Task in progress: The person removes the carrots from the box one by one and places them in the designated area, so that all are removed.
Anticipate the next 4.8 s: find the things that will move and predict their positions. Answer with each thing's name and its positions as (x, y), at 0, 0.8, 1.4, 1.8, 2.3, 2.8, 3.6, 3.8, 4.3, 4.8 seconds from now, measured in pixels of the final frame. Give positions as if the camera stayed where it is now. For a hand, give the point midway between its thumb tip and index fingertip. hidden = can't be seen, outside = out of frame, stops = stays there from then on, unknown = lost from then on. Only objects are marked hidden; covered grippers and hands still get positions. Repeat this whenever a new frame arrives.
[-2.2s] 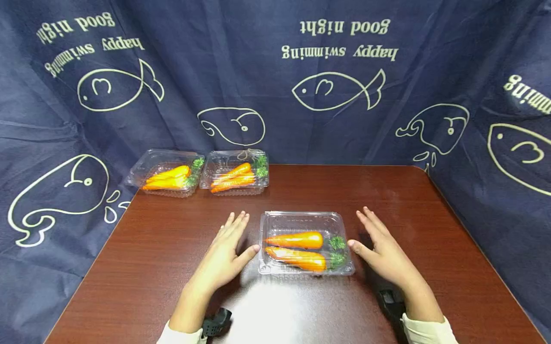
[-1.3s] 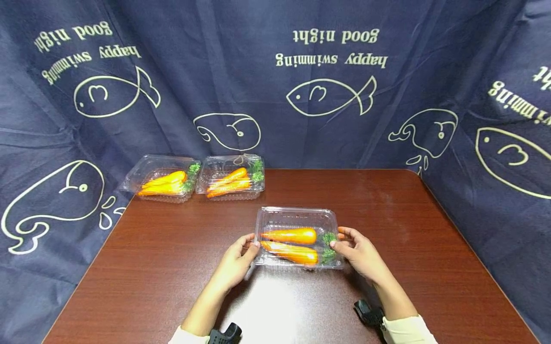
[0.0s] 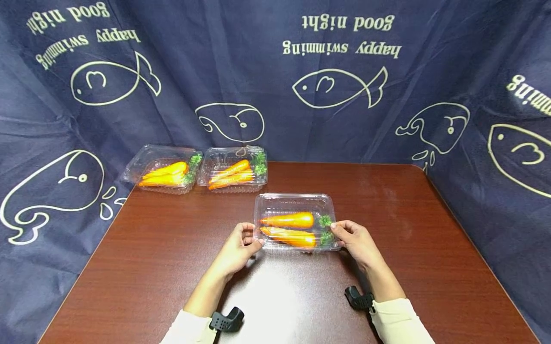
right hand: (336, 228) (338, 230) (339, 233) (338, 231) (340, 237) (339, 249) (336, 243) stops

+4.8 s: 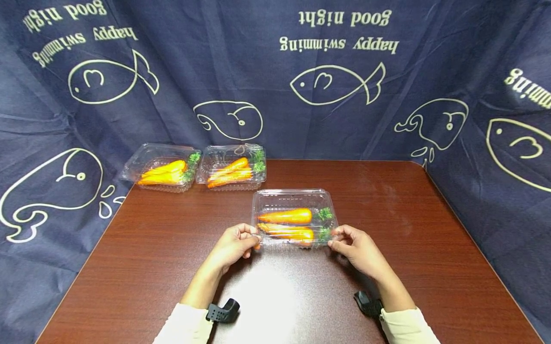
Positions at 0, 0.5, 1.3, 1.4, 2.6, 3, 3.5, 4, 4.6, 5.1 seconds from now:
clear plastic clamshell box: (294, 219) (294, 219) (292, 219) (292, 219) (294, 227) (296, 228) (297, 227) (299, 225) (302, 226) (304, 228)
orange carrot with green top: (294, 217) (293, 216) (291, 218) (291, 217) (293, 227) (292, 227) (294, 230) (295, 230) (299, 234) (301, 237)
orange carrot with green top: (294, 234) (294, 234) (292, 235) (292, 235) (293, 245) (292, 245) (294, 250) (296, 249) (299, 253) (302, 257)
left hand: (264, 240) (264, 240) (264, 238) (264, 238) (260, 249) (259, 250) (260, 254) (260, 255) (264, 258) (268, 250)
right hand: (335, 241) (336, 227) (331, 235) (331, 236) (339, 216) (341, 200) (344, 179) (341, 172) (342, 177) (340, 183)

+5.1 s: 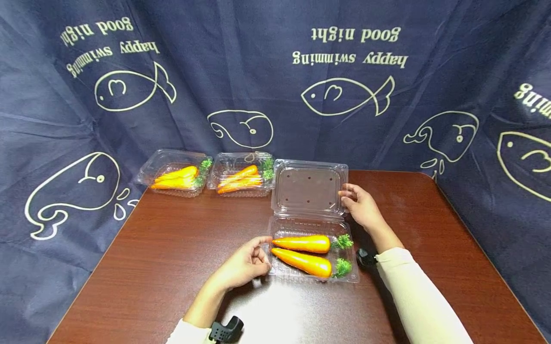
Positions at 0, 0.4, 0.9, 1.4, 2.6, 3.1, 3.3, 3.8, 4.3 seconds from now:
right hand: (348, 192) (347, 199) (348, 201) (349, 203) (312, 226) (308, 239) (309, 245) stops

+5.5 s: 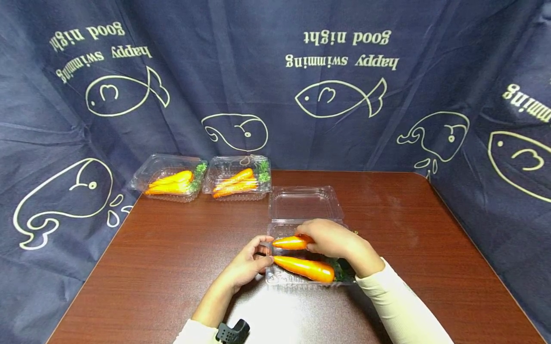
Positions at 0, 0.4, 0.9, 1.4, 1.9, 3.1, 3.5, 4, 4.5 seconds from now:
orange carrot with green top: (309, 243) (313, 234) (325, 227) (341, 224) (355, 224) (378, 220) (379, 213) (378, 205) (378, 201)
right hand: (309, 246) (313, 237) (325, 228) (340, 225) (355, 226) (377, 223) (379, 217) (378, 207) (378, 202)

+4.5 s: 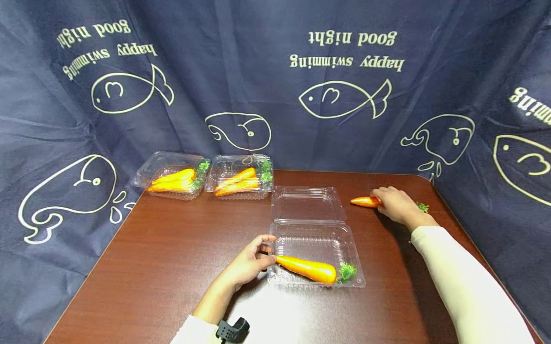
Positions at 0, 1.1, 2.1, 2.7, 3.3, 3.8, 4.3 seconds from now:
right hand: (381, 204) (375, 194) (324, 205) (304, 231) (296, 251) (295, 260) (296, 263)

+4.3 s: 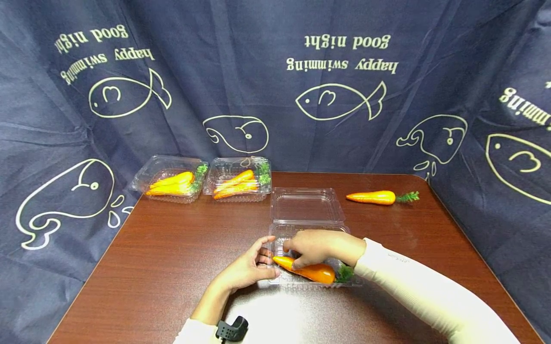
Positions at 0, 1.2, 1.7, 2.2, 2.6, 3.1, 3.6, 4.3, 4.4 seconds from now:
orange carrot with green top: (313, 271) (312, 271) (312, 268) (312, 252) (319, 233) (337, 216) (349, 213) (361, 208) (363, 207)
right hand: (295, 263) (296, 266) (296, 263) (298, 247) (306, 227) (324, 212) (338, 211) (351, 206) (353, 206)

